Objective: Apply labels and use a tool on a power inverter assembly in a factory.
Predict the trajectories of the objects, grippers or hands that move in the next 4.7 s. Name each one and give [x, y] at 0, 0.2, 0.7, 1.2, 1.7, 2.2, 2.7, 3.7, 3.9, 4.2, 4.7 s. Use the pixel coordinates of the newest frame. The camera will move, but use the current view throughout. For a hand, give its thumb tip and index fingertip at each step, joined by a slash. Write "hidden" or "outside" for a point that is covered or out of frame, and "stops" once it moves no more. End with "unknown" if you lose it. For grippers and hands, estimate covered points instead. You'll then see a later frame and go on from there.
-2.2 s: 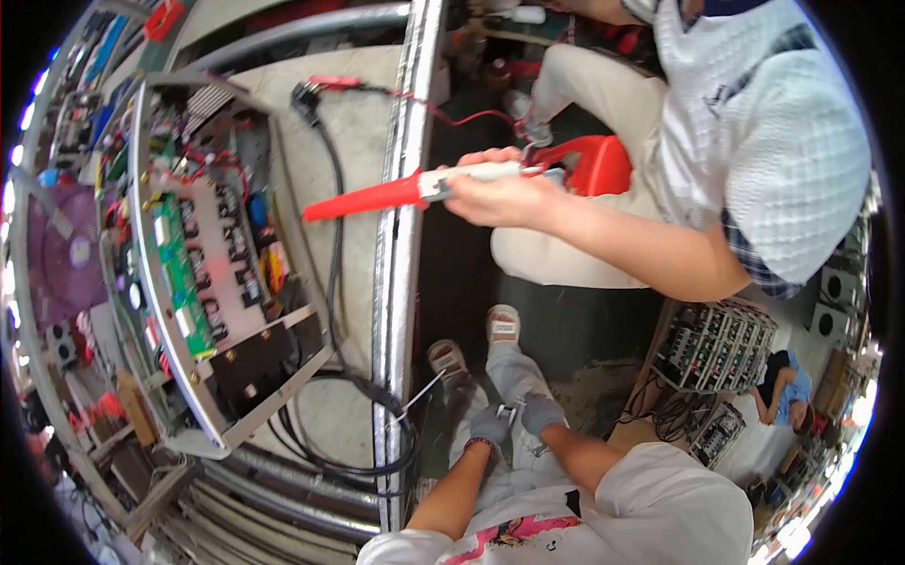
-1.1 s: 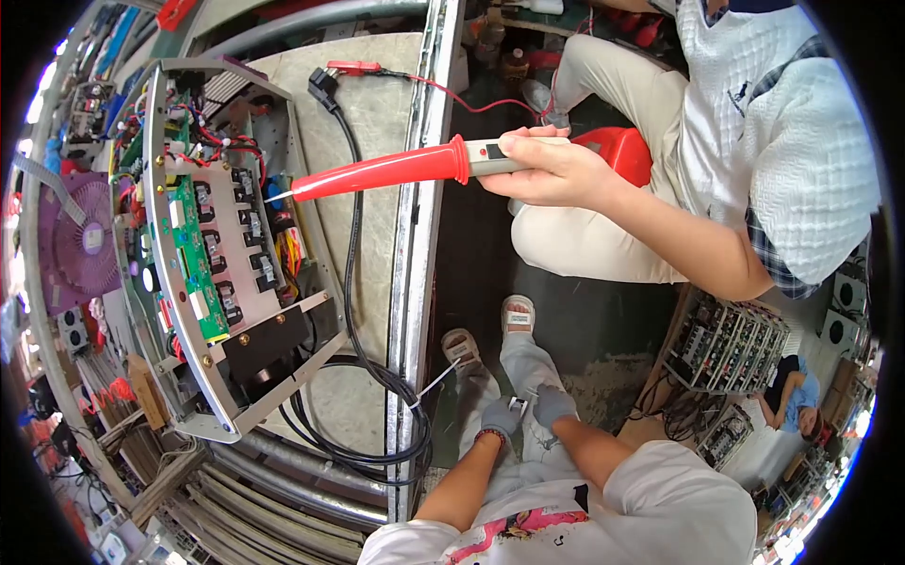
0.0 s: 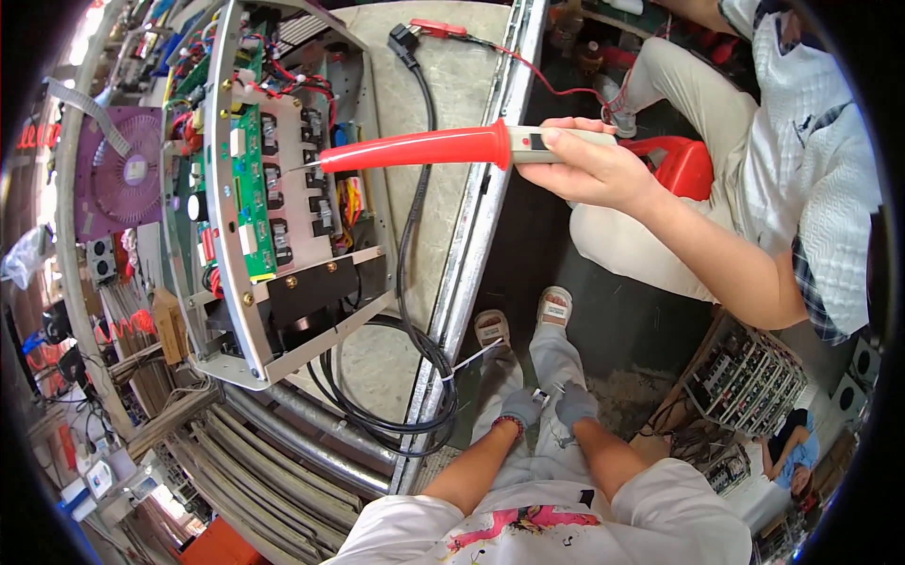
white label strip with black stickers: [540, 397] [540, 396] [538, 397] [535, 398] [537, 397] [538, 398] [537, 398] [541, 423] stops
left hand: [541, 396]/[535, 395] [541, 396]/[534, 395] [540, 396]/[533, 394] [537, 396]/[531, 394] [538, 396]/[531, 396] [539, 396]/[532, 395] [538, 396]/[532, 394] [556, 400]/[555, 398] [556, 401]/[554, 400] [557, 401]/[552, 401] [549, 395]/[545, 394]

